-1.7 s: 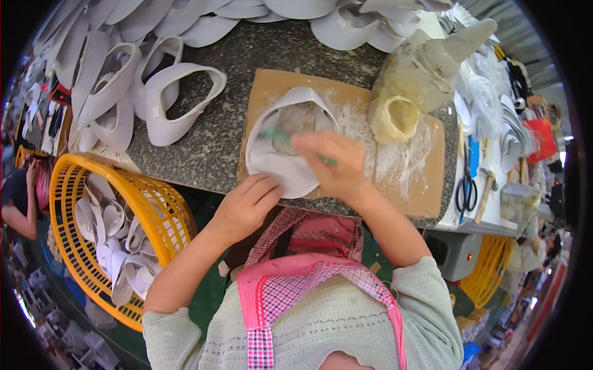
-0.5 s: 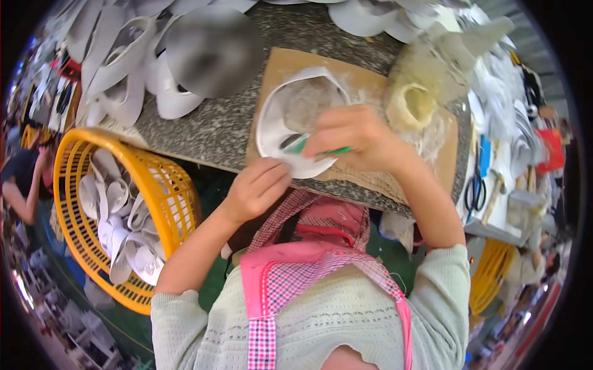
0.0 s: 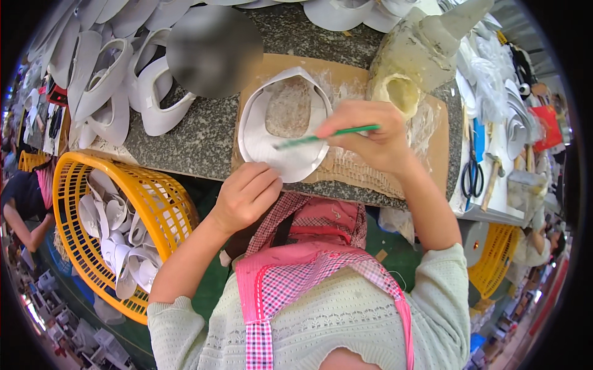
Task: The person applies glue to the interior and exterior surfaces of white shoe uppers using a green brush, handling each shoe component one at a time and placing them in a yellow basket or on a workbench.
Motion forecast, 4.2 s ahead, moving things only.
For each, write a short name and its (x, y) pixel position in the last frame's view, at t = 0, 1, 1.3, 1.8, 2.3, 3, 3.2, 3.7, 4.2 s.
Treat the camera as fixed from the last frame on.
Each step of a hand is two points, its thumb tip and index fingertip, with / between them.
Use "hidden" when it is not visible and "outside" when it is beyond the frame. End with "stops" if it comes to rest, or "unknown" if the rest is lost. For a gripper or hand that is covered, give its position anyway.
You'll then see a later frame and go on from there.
green glue brush: (324, 137) (358, 199) (360, 196) (402, 92) outside outside hidden outside outside
white shoe upper: (284, 127) (296, 115) (134, 8) (128, 64) (117, 71) stops
left hand: (273, 192)/(277, 181) (260, 124)/(273, 117) (69, 63)/(68, 49) (85, 88)/(78, 90) outside outside unknown
right hand: (327, 151)/(322, 142) (377, 185)/(373, 178) (376, 181)/(373, 176) (414, 61)/(406, 62) unknown

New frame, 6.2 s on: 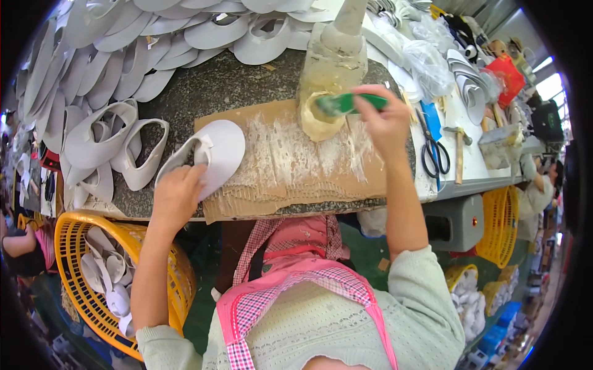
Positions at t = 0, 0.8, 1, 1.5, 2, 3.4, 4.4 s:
green glue brush: (348, 104) (273, 149) (276, 177) (349, 119) (276, 125) (329, 140) (301, 167)
white shoe upper: (206, 159) (238, 161) (241, 162) (233, 164) (234, 144) (233, 153) (256, 151)
left hand: (197, 182)/(198, 162) (233, 189)/(231, 172) (229, 198)/(231, 181) (213, 192)/(213, 176) (237, 152)/(246, 146) (232, 180)/(240, 159) (223, 111)/(255, 121)
right hand: (357, 105)/(353, 95) (283, 144)/(273, 139) (290, 166)/(281, 161) (371, 112)/(369, 104) (294, 134)/(290, 121) (352, 142)/(350, 134) (314, 173)/(312, 164)

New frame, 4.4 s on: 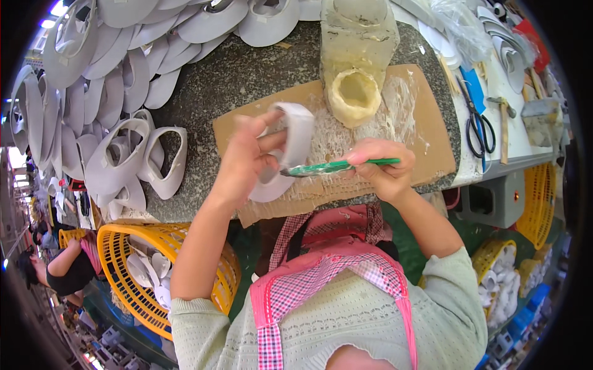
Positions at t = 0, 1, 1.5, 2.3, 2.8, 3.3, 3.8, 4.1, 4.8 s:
green glue brush: (335, 166) (320, 179) (338, 166) (392, 96) (429, 117) (332, 149) (409, 129) (332, 140) (292, 137)
white shoe upper: (283, 150) (268, 155) (267, 159) (323, 174) (295, 161) (276, 142) (244, 126) (274, 137) (266, 145)
left hand: (236, 113)/(279, 112) (235, 190)/(234, 178) (235, 194)/(232, 188) (274, 205)/(293, 191) (241, 178)/(250, 166) (250, 148)/(255, 135) (268, 193)/(278, 177) (295, 211)/(291, 204) (280, 212)/(280, 204)
right hand: (350, 171)/(348, 163) (340, 187)/(337, 181) (342, 185)/(337, 180) (415, 96)/(414, 85) (445, 118)/(443, 107) (345, 171)/(336, 165) (436, 128)/(430, 118) (354, 133)/(349, 123) (296, 136)/(293, 129)

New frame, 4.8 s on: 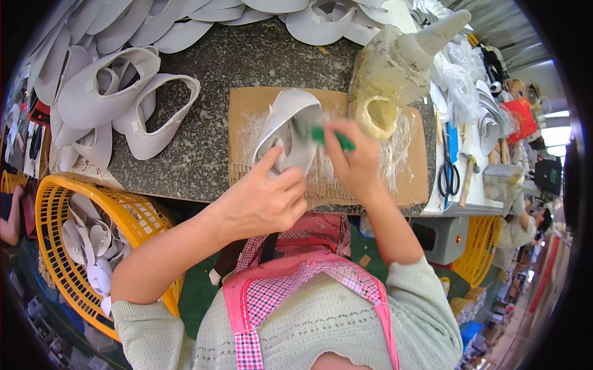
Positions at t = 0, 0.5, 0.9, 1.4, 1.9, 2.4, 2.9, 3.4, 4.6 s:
green glue brush: (322, 135) (338, 149) (268, 136) (295, 183) (280, 182) (349, 186) (332, 207) (333, 199) (390, 166)
white shoe upper: (287, 134) (283, 141) (264, 151) (267, 153) (266, 151) (265, 142) (60, 36) (81, 97) (84, 92)
left hand: (283, 208)/(286, 199) (259, 189)/(273, 171) (252, 208)/(260, 196) (245, 212)/(253, 201) (244, 210)/(254, 197) (240, 187)/(248, 180) (32, 104)/(37, 96) (35, 164)/(38, 155) (90, 260)/(88, 270)
right hand: (326, 135)/(327, 128) (343, 143)/(340, 138) (290, 152)/(280, 147) (309, 186)/(303, 184) (309, 193)/(303, 194) (365, 189)/(360, 183) (346, 192)/(340, 187) (350, 188)/(343, 179) (414, 158)/(409, 149)

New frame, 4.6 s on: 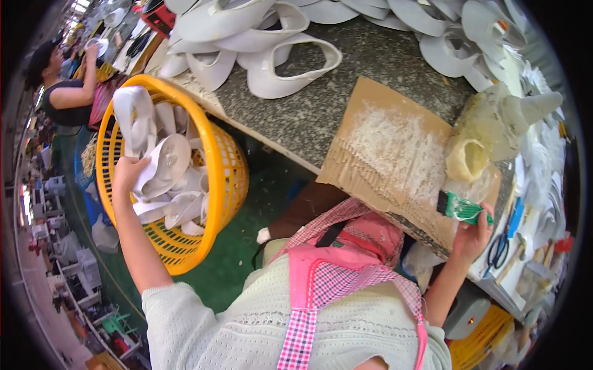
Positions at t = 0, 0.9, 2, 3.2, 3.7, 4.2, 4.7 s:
green glue brush: (464, 210) (500, 186) (431, 151) (438, 172) (440, 127) (400, 182) (413, 201)
white shoe upper: (162, 166) (388, 124) (382, 146) (384, 120) (369, 104) (365, 107) (374, 118)
left hand: (147, 162)/(139, 169) (361, 154)/(374, 140) (367, 157)/(367, 146) (350, 86)/(382, 114) (329, 92)/(381, 99) (309, 80)/(364, 94) (357, 81)/(379, 102)
right hand: (486, 211)/(485, 202) (508, 187)/(511, 183) (434, 163)/(431, 155) (452, 180)/(456, 174) (462, 149)/(464, 146) (419, 195)/(424, 185) (430, 214)/(433, 210)

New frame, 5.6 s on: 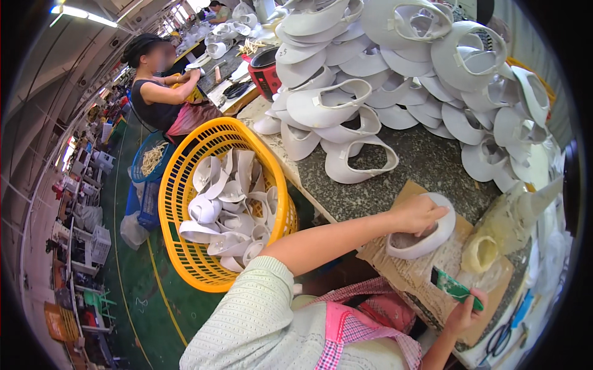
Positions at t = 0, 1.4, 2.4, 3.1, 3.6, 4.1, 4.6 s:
green glue brush: (455, 288) (456, 298) (451, 299) (511, 286) (430, 279) (460, 254) (486, 263)
white shoe upper: (423, 227) (421, 229) (421, 229) (405, 225) (420, 234) (422, 234) (425, 232)
left hand: (445, 212)/(429, 224) (318, 165)/(323, 155) (362, 212)/(392, 194) (412, 253)/(411, 235) (402, 205)/(426, 231) (407, 193)/(434, 222) (423, 236)/(426, 223)
right hand: (470, 298)/(473, 291) (471, 306)/(473, 299) (468, 305)/(474, 302) (507, 291)/(510, 285) (444, 290)/(446, 285) (448, 278)/(449, 275) (491, 274)/(495, 267)

